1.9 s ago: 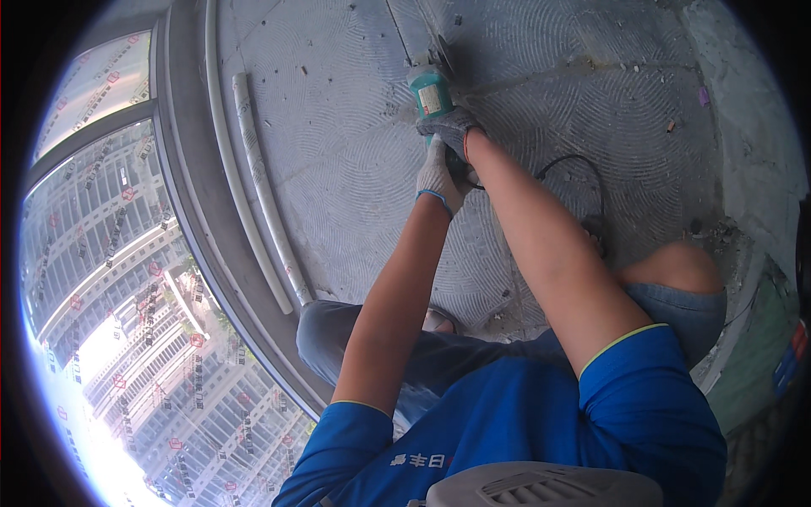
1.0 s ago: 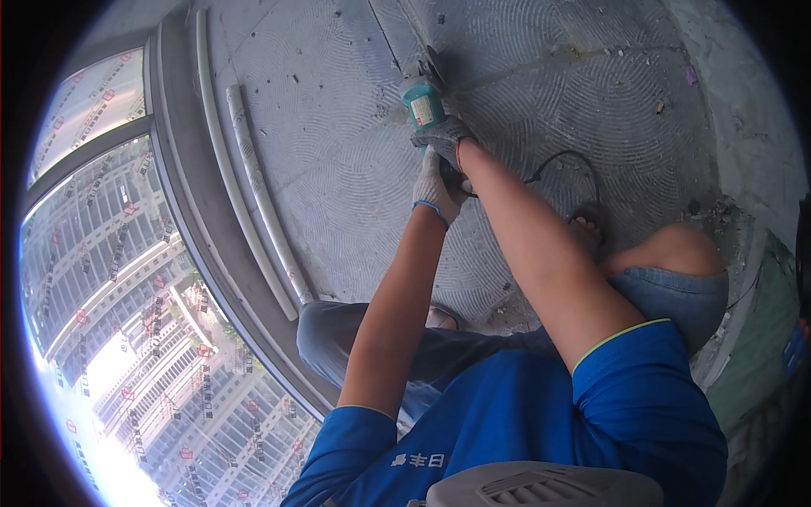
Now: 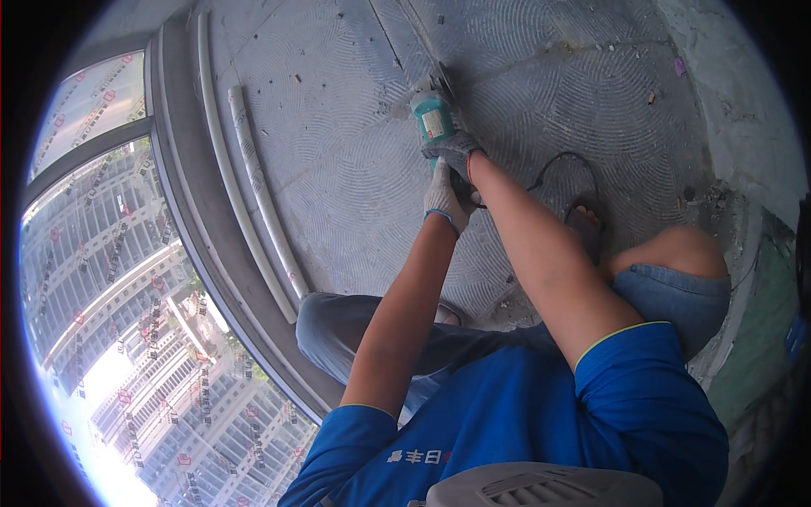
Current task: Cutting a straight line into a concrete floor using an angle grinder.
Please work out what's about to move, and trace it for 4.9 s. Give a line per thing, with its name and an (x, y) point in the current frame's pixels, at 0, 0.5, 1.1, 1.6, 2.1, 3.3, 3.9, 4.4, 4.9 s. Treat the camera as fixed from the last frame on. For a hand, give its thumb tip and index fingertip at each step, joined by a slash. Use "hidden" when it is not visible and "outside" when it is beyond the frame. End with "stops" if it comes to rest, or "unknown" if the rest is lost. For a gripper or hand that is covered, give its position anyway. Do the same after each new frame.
teal angle grinder: (433, 122) (438, 125) (444, 134) (446, 140) (431, 137) (386, 94) (393, 97) (385, 110) (393, 113)
left hand: (440, 156)/(462, 159) (445, 159)/(467, 164) (449, 169)/(470, 175) (453, 175)/(473, 181) (436, 179)/(458, 179) (391, 124)/(410, 129) (396, 129)/(413, 136) (393, 140)/(415, 141) (397, 147)/(418, 150)
right hand: (425, 152)/(436, 141) (427, 157)/(440, 149) (433, 164)/(443, 158) (437, 169)/(445, 162) (419, 170)/(428, 161) (378, 117)/(388, 120) (387, 123)/(394, 125) (381, 134)/(390, 131) (383, 142)/(393, 138)

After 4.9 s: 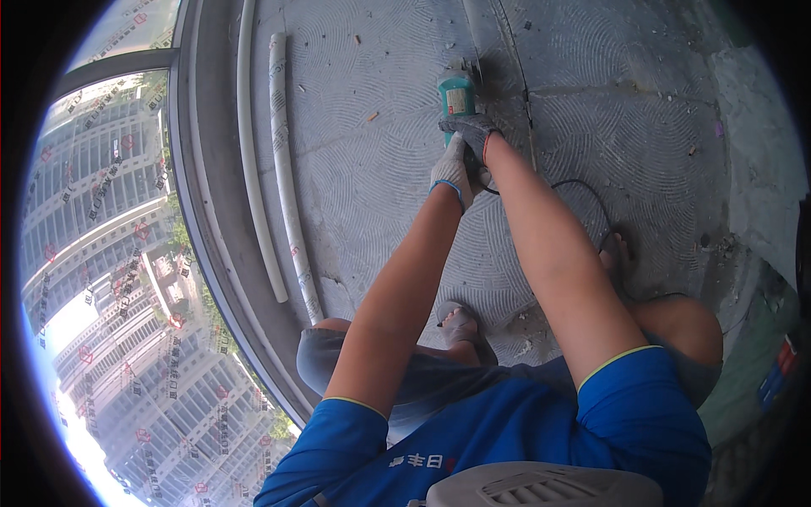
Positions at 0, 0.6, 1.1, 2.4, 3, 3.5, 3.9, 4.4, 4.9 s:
teal angle grinder: (457, 99) (460, 112) (459, 117) (473, 137) (478, 140) (477, 137) (481, 143) (473, 148) (468, 157)
left hand: (456, 134)/(474, 142) (458, 149)/(477, 155) (457, 154)/(477, 160) (472, 172)/(485, 185) (484, 178)/(492, 192) (477, 179)/(486, 193) (487, 180)/(493, 200) (475, 191)/(486, 205) (468, 196)/(483, 209)
right hand: (439, 125)/(447, 125) (442, 138)/(448, 137) (441, 143)/(448, 141) (460, 161)/(462, 159) (470, 166)/(471, 163) (463, 167)/(465, 164) (474, 162)/(477, 165) (462, 176)/(463, 176) (452, 185)/(458, 181)

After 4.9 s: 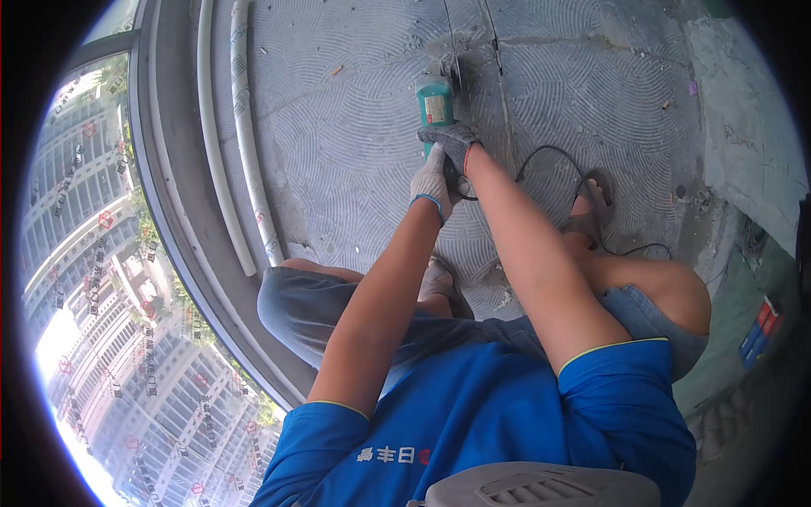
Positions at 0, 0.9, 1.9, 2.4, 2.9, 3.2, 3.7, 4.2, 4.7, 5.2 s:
teal angle grinder: (436, 106) (435, 116) (435, 129) (435, 134) (435, 137) (439, 137) (581, 30) (679, 234) (646, 131) (474, 134)
left hand: (437, 144)/(453, 157) (437, 153)/(453, 166) (435, 166)/(453, 175) (436, 172)/(453, 183) (437, 174)/(455, 183) (442, 178)/(461, 183) (575, 95)/(596, 112) (702, 220)/(703, 257) (633, 200)/(633, 222) (484, 180)/(510, 195)
right hand: (420, 135)/(426, 132) (417, 144)/(424, 141) (415, 159)/(425, 155) (416, 164)/(425, 159) (416, 167)/(425, 161) (420, 168)/(430, 160) (549, 61)/(554, 45) (667, 139)/(676, 121) (607, 154)/(604, 134) (457, 151)/(460, 143)

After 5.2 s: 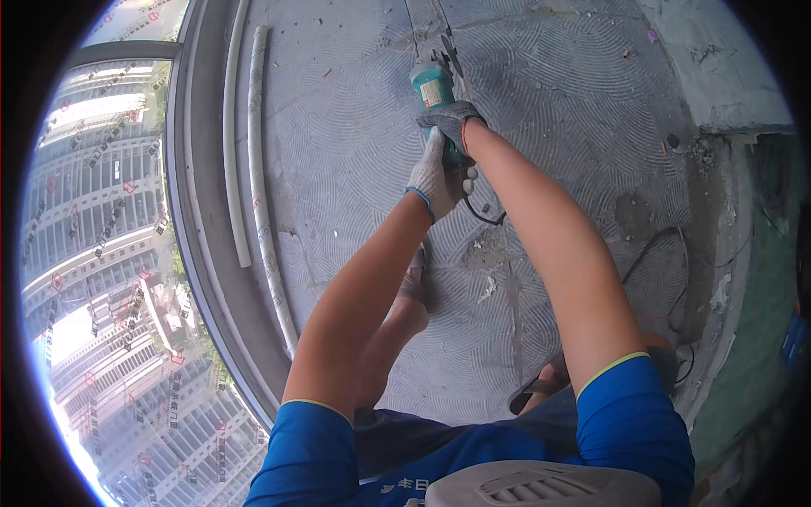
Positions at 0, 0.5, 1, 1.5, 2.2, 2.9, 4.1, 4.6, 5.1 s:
teal angle grinder: (432, 90) (428, 74) (438, 71) (439, 84) (446, 106) (448, 122) (452, 150) (455, 161) (455, 168)
left hand: (441, 125)/(473, 142) (428, 105)/(450, 115) (440, 99)/(459, 112) (438, 115)/(456, 130) (445, 140)/(462, 155) (448, 159)/(463, 174) (453, 189)/(470, 202) (456, 202)/(473, 215) (457, 210)/(472, 222)
right hand: (421, 110)/(431, 113) (410, 98)/(422, 98) (417, 93)/(435, 68) (415, 108)/(437, 83) (426, 131)/(442, 124) (428, 148)/(443, 149) (430, 178)/(444, 176) (435, 188)/(448, 187) (435, 196)/(448, 193)

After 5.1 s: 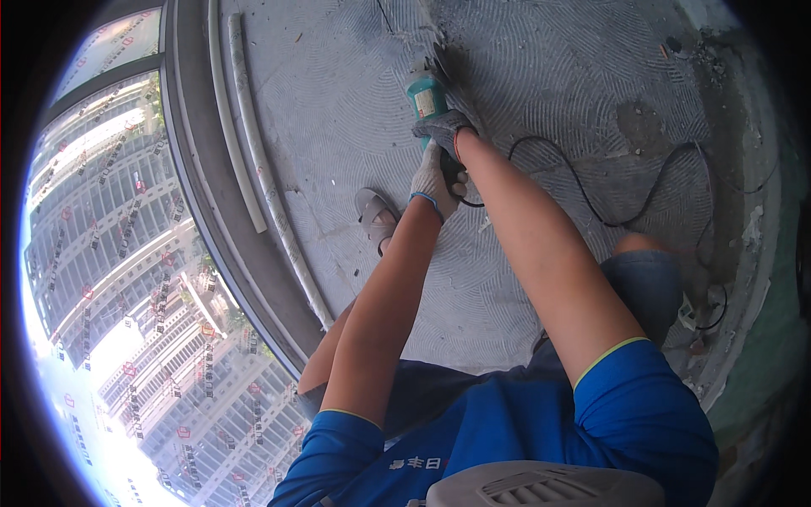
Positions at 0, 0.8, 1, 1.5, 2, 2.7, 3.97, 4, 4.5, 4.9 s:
teal angle grinder: (427, 100) (433, 111) (434, 114) (436, 118) (438, 129) (441, 136) (450, 145) (449, 145) (438, 140) (372, 71)
left hand: (433, 139)/(453, 150) (438, 150)/(457, 162) (438, 155)/(458, 166) (441, 159)/(463, 171) (447, 170)/(466, 182) (451, 176)/(469, 188) (459, 187)/(476, 198) (459, 187)/(476, 198) (449, 187)/(469, 193) (380, 111)/(402, 113)
right hand: (413, 131)/(431, 127) (418, 140)/(436, 135) (420, 143)/(437, 140) (423, 148)/(440, 142) (426, 161)/(441, 152) (428, 169)/(444, 158) (438, 178)/(449, 169) (438, 178)/(450, 169) (430, 175)/(438, 161) (369, 106)/(382, 99)

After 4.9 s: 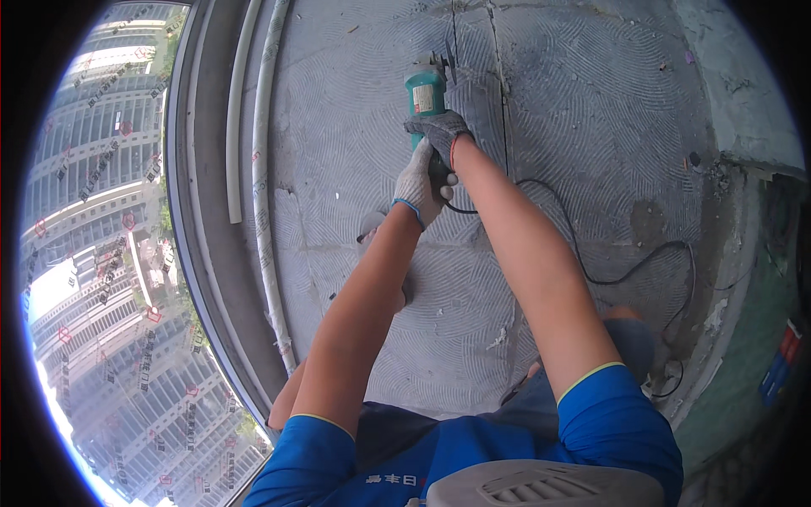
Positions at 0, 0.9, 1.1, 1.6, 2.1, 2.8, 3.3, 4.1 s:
teal angle grinder: (426, 95) (424, 86) (429, 86) (428, 99) (431, 111) (431, 126) (429, 139) (428, 161)
left hand: (424, 141)/(443, 150) (422, 120)/(436, 132) (427, 120)/(443, 134) (426, 135)/(441, 145) (427, 149)/(443, 162) (428, 166)/(444, 176) (425, 179)/(442, 190) (427, 205)/(443, 216)
right hand: (406, 129)/(418, 126) (402, 109)/(414, 113) (407, 109)/(419, 113) (408, 122)/(418, 128) (408, 136)/(419, 138) (409, 152)/(420, 153) (407, 166)/(419, 165) (407, 190)/(420, 185)

